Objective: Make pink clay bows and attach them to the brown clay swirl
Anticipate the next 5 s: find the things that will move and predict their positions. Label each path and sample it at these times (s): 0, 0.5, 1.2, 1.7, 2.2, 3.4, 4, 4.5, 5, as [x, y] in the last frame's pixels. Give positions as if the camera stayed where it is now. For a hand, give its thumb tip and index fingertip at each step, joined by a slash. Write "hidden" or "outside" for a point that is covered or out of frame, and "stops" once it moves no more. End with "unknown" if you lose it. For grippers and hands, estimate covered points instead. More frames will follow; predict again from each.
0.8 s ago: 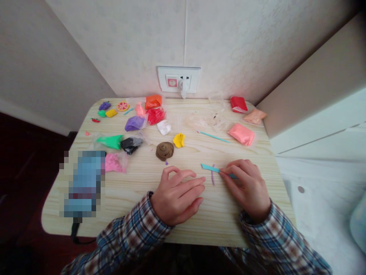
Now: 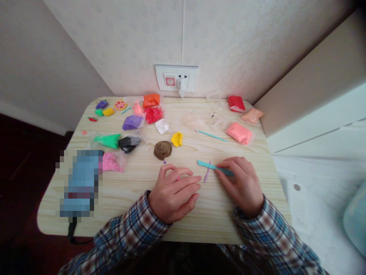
teal plastic clay knife: [220, 170] [223, 175] [219, 172] [222, 171] [219, 166] [215, 180] [214, 178] [223, 181] [212, 177]
right hand: [216, 170]/[217, 169] [217, 174]/[218, 175] [215, 171]/[216, 175] [216, 171]/[217, 171] [215, 165]/[216, 165] [211, 179]/[213, 182] [209, 177]/[210, 180] [219, 180]/[220, 182] [209, 176]/[210, 179]

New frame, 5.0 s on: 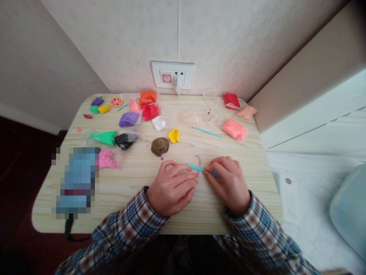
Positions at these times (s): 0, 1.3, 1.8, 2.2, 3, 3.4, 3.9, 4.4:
teal plastic clay knife: [209, 172] [214, 178] [211, 176] [214, 177] [212, 176] [217, 177] [221, 177] [221, 179]
thin purple clay strand: [200, 165] [199, 166] [198, 166] [202, 165] [199, 165] [203, 166] [207, 166] [206, 167]
right hand: [205, 171]/[206, 174] [210, 177]/[211, 176] [208, 175]/[210, 179] [212, 175]/[213, 179] [209, 174]/[210, 178] [215, 175]/[216, 179] [220, 177]/[220, 180] [220, 177]/[219, 180]

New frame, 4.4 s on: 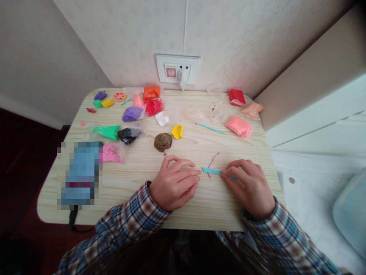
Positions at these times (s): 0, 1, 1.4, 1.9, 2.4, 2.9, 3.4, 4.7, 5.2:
teal plastic clay knife: [225, 175] [226, 175] [239, 173] stops
thin purple clay strand: [210, 163] [210, 162] [210, 162] [209, 165] [189, 168] [186, 170] [188, 170] [183, 170] [184, 169]
left hand: [196, 182]/[200, 182] [195, 182]/[200, 182] [195, 180]/[201, 180] [186, 169]/[193, 168] [192, 172]/[190, 164] [186, 166]/[184, 169] stops
right hand: [223, 174]/[222, 177] [218, 176]/[220, 170] [229, 169]/[231, 171] [211, 160]/[209, 161] [198, 164]/[197, 166] [197, 165]/[195, 159] [203, 162]/[198, 158] [187, 173]/[187, 170] [191, 169]/[191, 170]

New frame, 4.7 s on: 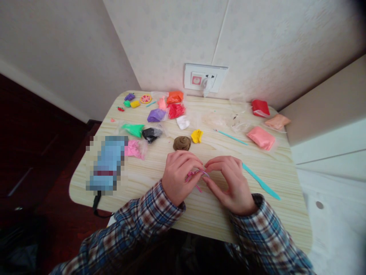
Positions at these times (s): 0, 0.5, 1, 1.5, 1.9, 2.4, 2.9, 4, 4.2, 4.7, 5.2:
thin purple clay strand: [205, 173] [206, 172] [207, 172] [209, 172] [208, 172] [208, 172] [209, 172] [210, 171] [209, 169] [195, 167] [195, 165]
left hand: [204, 169]/[203, 172] [206, 170]/[205, 172] [206, 170]/[204, 175] [208, 172]/[205, 173] [209, 172]/[205, 173] [207, 172]/[205, 173] [212, 178]/[207, 171] [207, 174]/[208, 173] [203, 171]/[204, 170] [192, 170]/[191, 170] [190, 168]/[191, 170]
right hand: [205, 176]/[205, 174] [209, 173]/[209, 174] [210, 173]/[209, 173] [212, 172]/[211, 174] [211, 172]/[210, 173] [212, 171]/[211, 174] [214, 171]/[213, 173] [216, 170]/[215, 172] [216, 170]/[216, 172] [200, 171]/[199, 174] [203, 170]/[200, 172]

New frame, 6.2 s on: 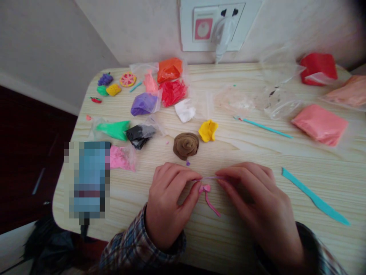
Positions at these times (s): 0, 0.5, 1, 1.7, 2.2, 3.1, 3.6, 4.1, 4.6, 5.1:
teal plastic clay knife: [313, 196] [313, 196] [312, 196] [277, 166] hidden hidden hidden hidden hidden hidden
thin purple clay strand: [209, 178] [214, 173] [213, 173] [209, 172] [209, 173] [202, 173] stops
thin teal sculpting stick: [264, 128] [264, 128] [264, 128] [261, 137] [233, 169] [215, 168] [220, 169] [215, 170] stops
left hand: [199, 180]/[201, 180] [192, 173]/[197, 173] [188, 171]/[193, 172] [183, 171]/[190, 173] [184, 171]/[190, 172] [181, 171]/[186, 170] [183, 173]/[188, 172] [180, 171]/[186, 172] stops
right hand: [222, 181]/[217, 180] [260, 178]/[258, 168] [294, 189]/[295, 186] [277, 141]/[275, 145] [253, 176]/[248, 172] [223, 172]/[210, 161] [231, 172]/[219, 168] [224, 174]/[215, 170] [223, 175]/[217, 173] [224, 175]/[217, 173]

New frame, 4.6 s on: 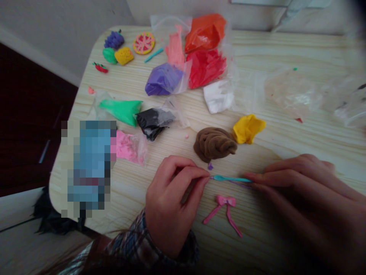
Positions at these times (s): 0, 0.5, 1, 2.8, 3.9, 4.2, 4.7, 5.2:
teal plastic clay knife: hidden hidden hidden [295, 192] [236, 178] [241, 187] [246, 188] [221, 190]
thin purple clay strand: [233, 183] [234, 184] [232, 183] [231, 189] hidden hidden [244, 207] [244, 207]
thin teal sculpting stick: [248, 180] [248, 181] [247, 181] [334, 181] [334, 181] [334, 181] [334, 181] [315, 194]
left hand: [201, 174]/[209, 177] [201, 174]/[209, 178] [201, 173]/[209, 177] [205, 174]/[212, 174] [214, 189]/[207, 195] [214, 194]/[207, 197] [210, 202]/[200, 207] [196, 238]/[192, 240]
right hand: [260, 190]/[249, 186] [261, 191]/[249, 186] [263, 193]/[251, 188] [295, 195]/[286, 192] [233, 181]/[230, 182] [245, 189]/[236, 188] [275, 189]/[278, 169] [303, 206]/[293, 202]

